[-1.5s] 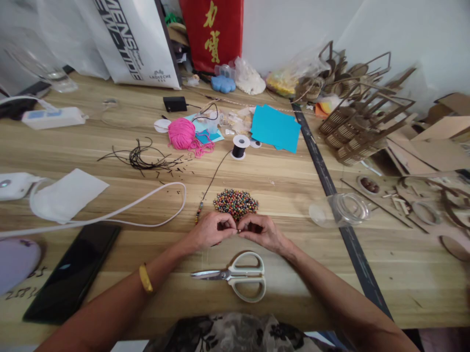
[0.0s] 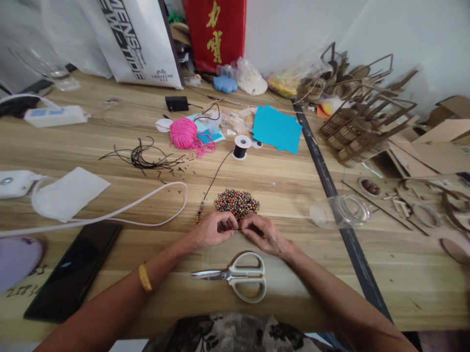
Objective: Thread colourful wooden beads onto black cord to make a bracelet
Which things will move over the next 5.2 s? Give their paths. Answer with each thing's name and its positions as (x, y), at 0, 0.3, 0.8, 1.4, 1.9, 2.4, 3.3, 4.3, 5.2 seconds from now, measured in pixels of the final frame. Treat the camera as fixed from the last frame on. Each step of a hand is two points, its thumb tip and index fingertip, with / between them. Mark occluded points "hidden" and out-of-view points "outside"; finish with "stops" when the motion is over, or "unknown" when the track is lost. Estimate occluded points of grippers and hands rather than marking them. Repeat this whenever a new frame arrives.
black cord strung with colourful beads: (202, 206) (202, 206) (201, 206) (205, 233) (205, 233) (209, 217) (202, 219) (196, 213) (200, 224)
white spool of black cord: (241, 148) (241, 148) (241, 148) (241, 148) (241, 148) (241, 148) (241, 148) hidden (251, 158)
left hand: (234, 234)/(236, 232) (238, 234)/(237, 236) (239, 235)/(238, 238) (202, 198)/(205, 198) (200, 200)/(201, 202) (203, 199)/(205, 198) (209, 204)/(212, 202) (204, 196)/(202, 199) (197, 227)/(195, 228)
right hand: (244, 232)/(242, 233) (246, 231)/(245, 233) (242, 235)/(239, 233) (242, 231)/(241, 231) (242, 232)/(242, 233) (243, 230)/(241, 230) (211, 200)/(207, 201) (220, 163)/(217, 165) (240, 146)/(252, 137)

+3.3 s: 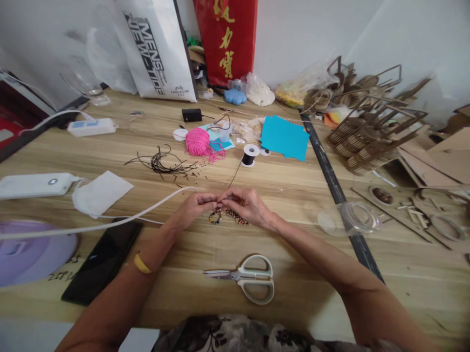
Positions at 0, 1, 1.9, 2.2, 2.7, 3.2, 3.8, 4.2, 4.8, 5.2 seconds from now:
black cord strung with colourful beads: (214, 220) (209, 214) (214, 223) (214, 226) (210, 238) (208, 241) (200, 259) (210, 251) (225, 248) (225, 248)
white spool of black cord: (249, 155) hidden (260, 165) (263, 169) (250, 151) (249, 154) (254, 149) stops
left hand: (221, 206)/(224, 204) (217, 199)/(215, 201) (212, 225)/(210, 226) (211, 230)/(210, 231) (201, 242)/(202, 243) (199, 245)/(201, 248) (181, 272)/(177, 275) (190, 264)/(197, 264) (242, 233)/(234, 236) (240, 221)/(235, 224)
right hand: (223, 202)/(220, 204) (231, 169)/(228, 170) (249, 153)/(261, 145) (252, 158)/(266, 153) (249, 154)/(254, 140) (245, 148)/(251, 139) (247, 155)/(243, 142) (245, 212)/(242, 216) (287, 219)/(279, 203) (237, 232)/(243, 230)

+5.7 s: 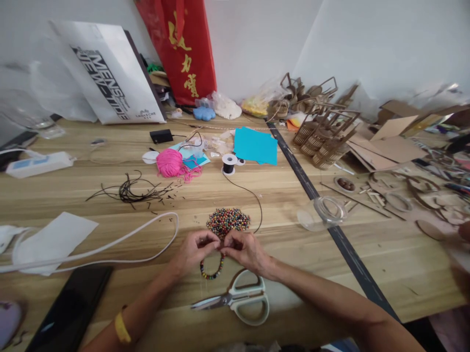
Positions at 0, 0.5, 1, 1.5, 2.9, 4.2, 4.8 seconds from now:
black cord strung with colourful beads: (211, 276) (213, 275) (215, 276) (213, 270) (210, 237) (210, 252) (213, 253)
left hand: (219, 244)/(219, 246) (216, 240)/(220, 229) (227, 242)/(229, 246) (215, 237)/(215, 239) (201, 200)/(197, 202) (193, 225)/(192, 224) (197, 235)/(192, 237)
right hand: (221, 251)/(226, 252) (230, 258)/(229, 260) (228, 270)/(227, 271) (228, 260)/(226, 261) (235, 264)/(234, 268) (236, 255)/(236, 252) (237, 250)/(240, 246)

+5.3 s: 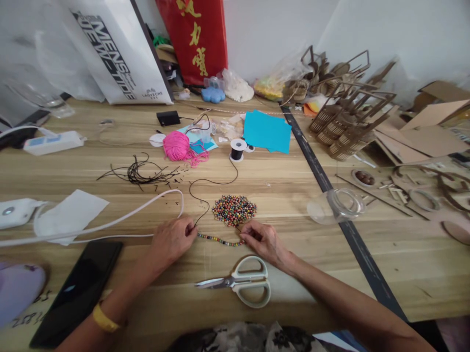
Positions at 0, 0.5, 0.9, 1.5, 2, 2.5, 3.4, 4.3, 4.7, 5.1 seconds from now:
black cord strung with colourful beads: (216, 239) (217, 240) (220, 240) (228, 243) (228, 245) (216, 239) (216, 239) (219, 242) (219, 241) (219, 233)
left hand: (194, 228)/(188, 236) (204, 213)/(204, 216) (217, 214)/(215, 219) (234, 233)/(233, 238) (229, 232)/(228, 236) (200, 224)/(198, 228) (204, 220)/(200, 225) (205, 228)/(203, 231) (200, 228)/(196, 233) (200, 220)/(197, 218)

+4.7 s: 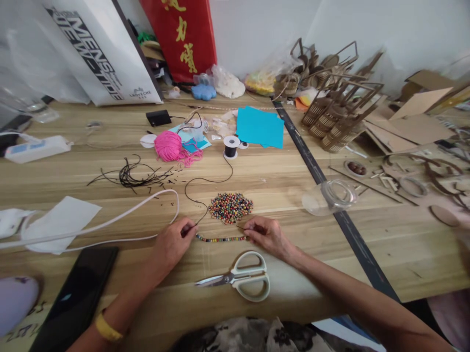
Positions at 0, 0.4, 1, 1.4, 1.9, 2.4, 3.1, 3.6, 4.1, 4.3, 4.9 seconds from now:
black cord strung with colourful beads: (216, 240) (216, 232) (228, 239) stops
left hand: (197, 227)/(193, 233) (197, 220)/(193, 218) (225, 224)/(224, 227) (224, 224)/(225, 227) (226, 229)/(224, 228) (228, 231)/(227, 229) (228, 230)/(228, 228) (232, 229)/(231, 226) stops
right hand: (244, 232)/(246, 234) (242, 231)/(241, 236) (240, 227)/(241, 231) (239, 227)/(238, 231) (239, 229)/(239, 233) (235, 228)/(237, 233) (237, 226)/(238, 230) (238, 229)/(240, 234) stops

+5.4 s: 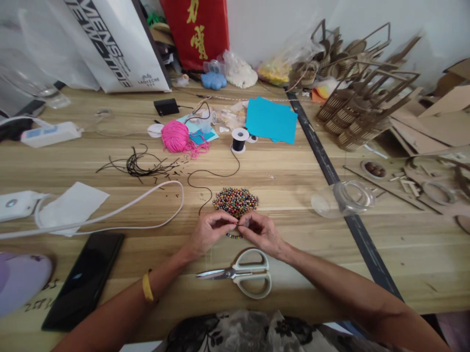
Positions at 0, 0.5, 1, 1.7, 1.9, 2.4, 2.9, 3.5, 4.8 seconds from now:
left hand: (236, 227)/(237, 223) (239, 230)/(234, 227) (238, 226)/(238, 228) (243, 236)/(242, 233) (245, 235)/(243, 234) (240, 236)/(242, 239) (238, 229)/(235, 230) (235, 226)/(234, 233) (225, 218)/(224, 222)

